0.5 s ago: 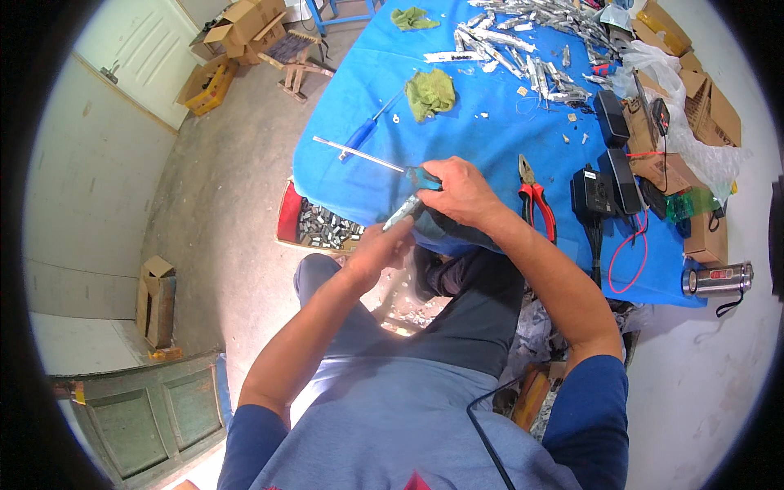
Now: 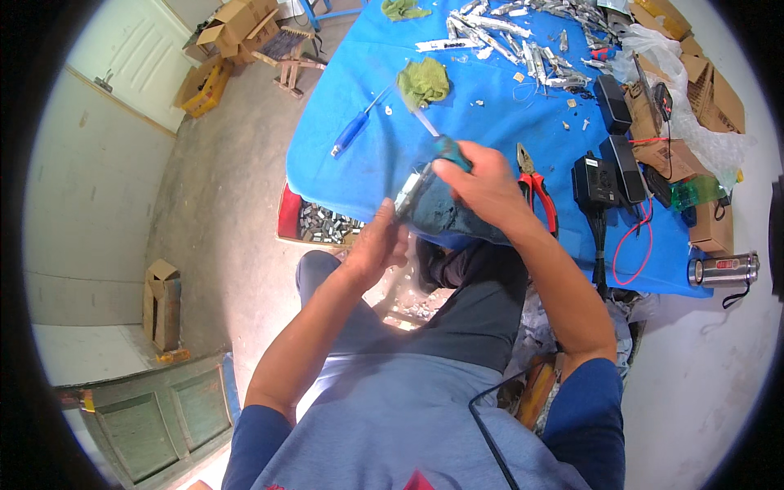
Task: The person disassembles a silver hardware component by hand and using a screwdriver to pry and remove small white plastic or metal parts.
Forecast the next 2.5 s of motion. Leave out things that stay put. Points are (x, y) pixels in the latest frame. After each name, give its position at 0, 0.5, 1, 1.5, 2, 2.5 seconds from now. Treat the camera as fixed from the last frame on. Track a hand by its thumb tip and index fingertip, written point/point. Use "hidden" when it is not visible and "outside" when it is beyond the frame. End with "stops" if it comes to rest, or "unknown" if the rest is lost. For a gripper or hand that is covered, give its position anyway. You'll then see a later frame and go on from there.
teal-handled screwdriver: (439, 137) (489, 270) (477, 264) (478, 260) (482, 254) (470, 199)
left hand: (387, 198)/(399, 235) (385, 200)/(396, 241) (390, 199)/(401, 239) (399, 203)/(404, 243) stops
right hand: (441, 164)/(443, 166) (511, 312)/(512, 278) (502, 300)/(498, 271) (508, 293)/(502, 267) (520, 278)/(505, 260) (469, 249)/(478, 228)

